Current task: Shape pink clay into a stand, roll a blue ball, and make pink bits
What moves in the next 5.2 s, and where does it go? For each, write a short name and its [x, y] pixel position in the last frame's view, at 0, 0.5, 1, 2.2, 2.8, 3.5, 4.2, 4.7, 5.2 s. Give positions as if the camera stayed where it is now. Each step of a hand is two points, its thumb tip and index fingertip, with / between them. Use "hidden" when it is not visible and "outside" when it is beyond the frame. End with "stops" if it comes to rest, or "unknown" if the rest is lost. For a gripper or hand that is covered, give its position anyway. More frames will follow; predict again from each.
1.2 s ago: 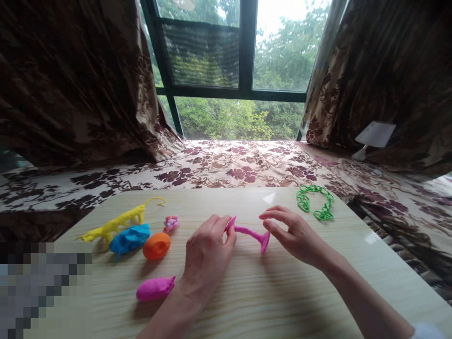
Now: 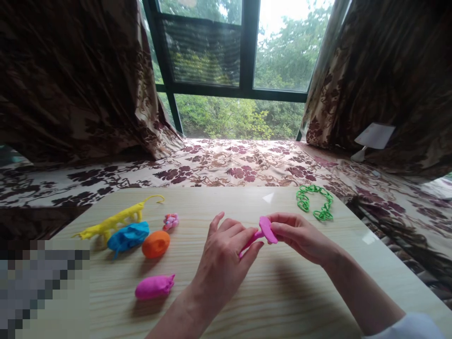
left hand: [259, 243]/[262, 236] [256, 241]/[259, 245] [259, 243]/[261, 237] [257, 242]/[260, 242] [251, 226]/[251, 213] [245, 221]/[252, 228] [245, 228]/[250, 217] [245, 234]/[247, 220] [244, 238]/[250, 221]
right hand: [274, 226]/[261, 221] [278, 218]/[266, 214] [277, 220]/[265, 216] [266, 226]/[256, 227] [257, 237]/[251, 237] [256, 240]/[252, 251] [259, 235]/[257, 243] [264, 236]/[259, 235] [259, 239]/[256, 243]

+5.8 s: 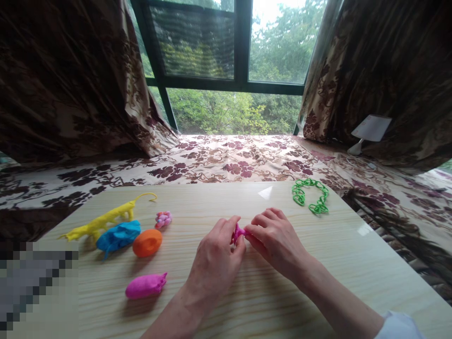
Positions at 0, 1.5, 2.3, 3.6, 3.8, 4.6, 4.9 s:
left hand: [239, 236]/[245, 218] [244, 237]/[251, 234] stops
right hand: [250, 235]/[249, 237] [255, 239]/[255, 241] [256, 233]/[250, 230] [260, 231]/[257, 235] [261, 232]/[257, 234] [260, 233]/[257, 233] [261, 232]/[258, 239]

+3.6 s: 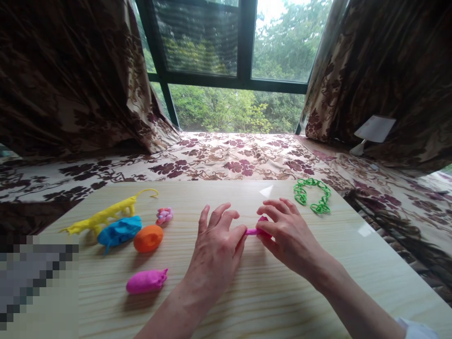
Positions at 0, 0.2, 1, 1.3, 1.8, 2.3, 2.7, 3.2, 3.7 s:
left hand: [245, 235]/[248, 235] [245, 234]/[248, 236] [245, 234]/[249, 234] [246, 236]/[250, 233] [247, 237]/[250, 229] [233, 232]/[231, 214] [230, 233]/[236, 221] [226, 243]/[238, 221] [236, 249]/[244, 241]
right hand: [262, 229]/[259, 233] [262, 231]/[259, 232] [262, 231]/[259, 231] [263, 230]/[259, 237] [258, 235]/[254, 224] [262, 236]/[261, 215] [268, 233]/[258, 216] [270, 233]/[258, 212] [271, 234]/[264, 204]

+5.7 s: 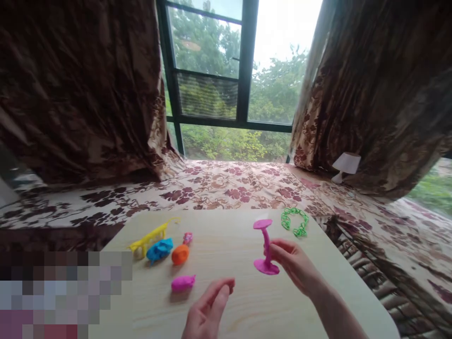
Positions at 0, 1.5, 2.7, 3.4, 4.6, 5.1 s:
pink clay stand with two flat ends: [267, 248] [225, 284] [222, 289] [209, 302] [213, 316] [215, 316]
left hand: [223, 284]/[231, 279] [213, 285]/[210, 274] [219, 286]/[220, 275] [208, 284]/[216, 286] [220, 285]/[227, 292] [216, 285]/[229, 298]
right hand: [271, 247]/[264, 250] [225, 288]/[222, 281] [219, 298]/[216, 304] [230, 276]/[224, 264] [230, 277]/[227, 279] [226, 280]/[220, 281]

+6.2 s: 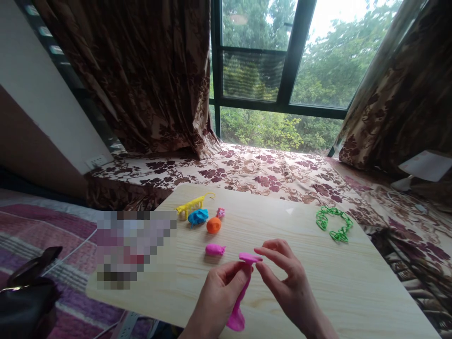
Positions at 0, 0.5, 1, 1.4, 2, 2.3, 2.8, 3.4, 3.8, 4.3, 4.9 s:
pink clay stand with two flat ends: [244, 287] [241, 273] [240, 273] [237, 276] [240, 277] [241, 278] [241, 274] [243, 274] [242, 276] [242, 271] [251, 270]
left hand: [253, 266]/[258, 270] [247, 273]/[249, 279] [243, 275]/[247, 276] [242, 273]/[245, 277] [234, 256]/[239, 249] [236, 259]/[240, 247] [242, 268]/[244, 260] [238, 267]/[246, 264] [243, 270]/[248, 267] [241, 268]/[244, 264] [244, 296]/[247, 290]
right hand: [260, 264]/[252, 253] [253, 269]/[244, 262] [252, 270]/[244, 256] [252, 270]/[244, 257] [262, 262]/[247, 275] [247, 279]/[239, 292] [243, 279]/[238, 293] [244, 281]/[240, 295] [245, 283]/[243, 301] [245, 282]/[242, 279] [259, 272]/[259, 279]

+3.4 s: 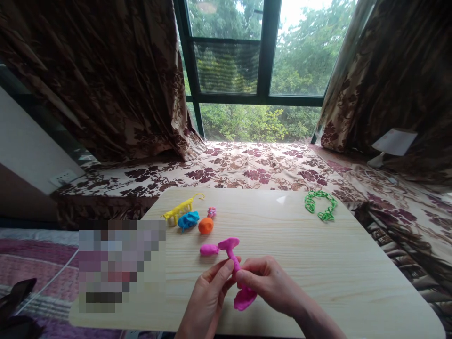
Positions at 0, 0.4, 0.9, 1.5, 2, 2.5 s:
pink clay stand with two flat ends: [238, 269] [237, 272] [237, 266] [247, 263] [252, 266] [251, 263]
left hand: [232, 264]/[240, 259] [237, 266]/[242, 261] [235, 264]/[238, 259] [241, 290]/[244, 284] [230, 283]/[219, 255] [235, 271]/[227, 248]
right hand: [238, 276]/[237, 290] [239, 278]/[240, 295] [240, 276]/[238, 275] [255, 264]/[256, 270] [282, 281]/[280, 256] [270, 273]/[272, 272]

